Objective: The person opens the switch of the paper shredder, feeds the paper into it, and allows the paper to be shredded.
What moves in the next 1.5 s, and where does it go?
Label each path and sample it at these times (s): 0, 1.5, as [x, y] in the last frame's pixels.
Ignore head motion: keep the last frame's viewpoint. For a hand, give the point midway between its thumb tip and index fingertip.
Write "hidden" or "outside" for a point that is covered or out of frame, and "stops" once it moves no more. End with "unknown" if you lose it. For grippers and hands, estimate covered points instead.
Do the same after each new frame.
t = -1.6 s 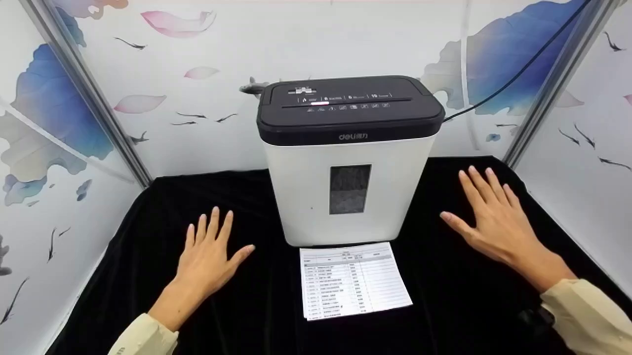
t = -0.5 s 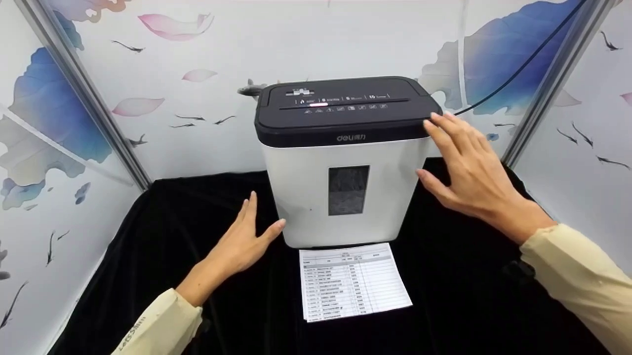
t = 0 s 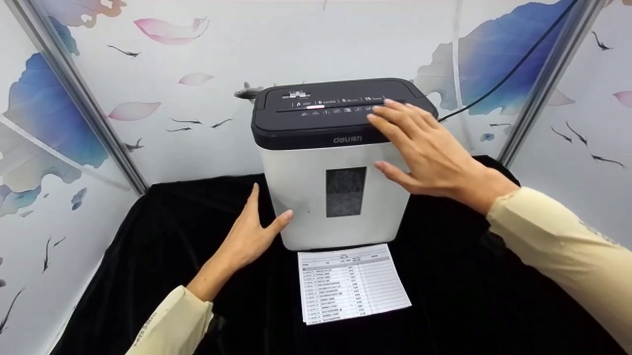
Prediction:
left hand: [278, 198] [282, 170]
right hand: [378, 142] [310, 89]

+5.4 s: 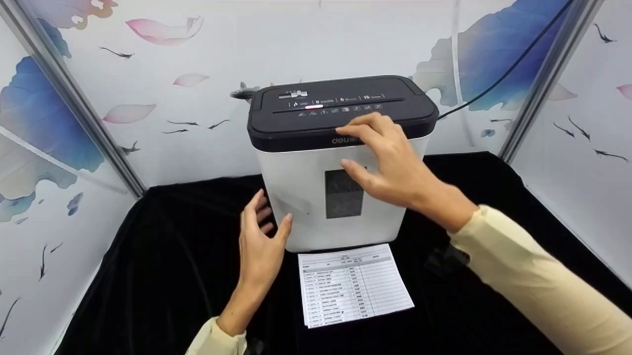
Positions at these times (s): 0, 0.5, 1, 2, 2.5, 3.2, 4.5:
printed paper sheet: [354, 284] [354, 284] [354, 284] [354, 284] [355, 283] [355, 284] [352, 269]
left hand: [282, 204] [288, 233] [288, 252] [308, 273] [311, 276] [311, 277] [308, 264]
right hand: [345, 149] [371, 182] [384, 212] [398, 257] [400, 265] stops

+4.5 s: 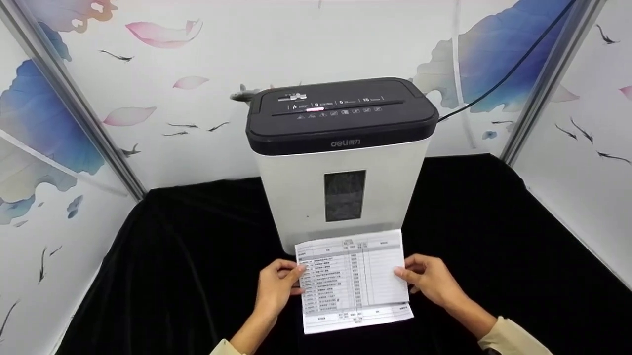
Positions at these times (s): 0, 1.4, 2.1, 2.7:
printed paper sheet: [352, 273] [350, 233] [353, 205] [351, 169]
left hand: [308, 267] [298, 231] [296, 198] [291, 167]
right hand: [399, 271] [407, 240] [419, 212] [426, 177]

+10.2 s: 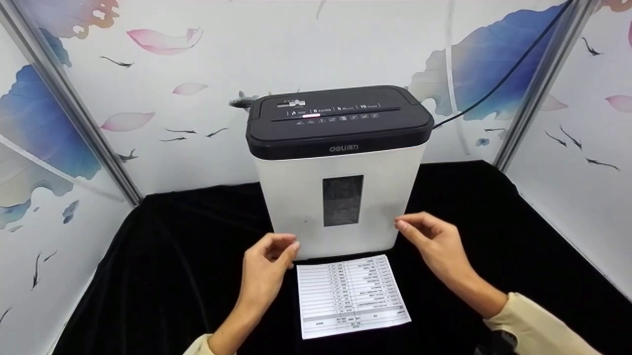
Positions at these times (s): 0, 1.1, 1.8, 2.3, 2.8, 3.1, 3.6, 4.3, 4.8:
printed paper sheet: [352, 296] [352, 296] [350, 296] [353, 300] [351, 298] [350, 297] [349, 292] [347, 283] [345, 278]
left hand: [303, 243] [304, 289] [305, 290] [309, 295] [305, 291] [305, 290] [305, 287] [304, 280] [305, 281]
right hand: [400, 223] [389, 277] [396, 282] [396, 283] [397, 284] [397, 283] [397, 279] [395, 278] [398, 273]

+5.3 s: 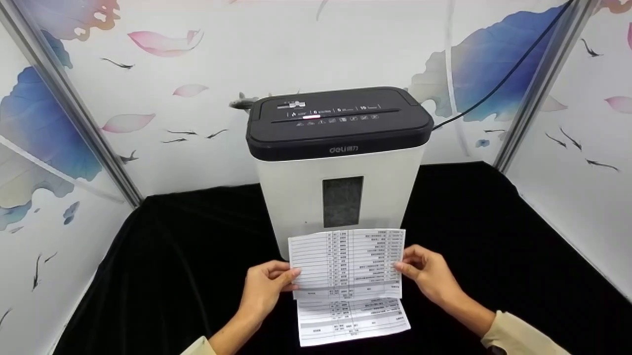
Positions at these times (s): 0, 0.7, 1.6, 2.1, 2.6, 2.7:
printed paper sheet: [347, 265] [349, 247] [345, 218] [342, 187] [341, 156] [342, 146]
left hand: [303, 270] [303, 252] [292, 220] [286, 193] [282, 167] [282, 157]
right hand: [399, 263] [403, 246] [402, 216] [402, 187] [405, 155] [406, 146]

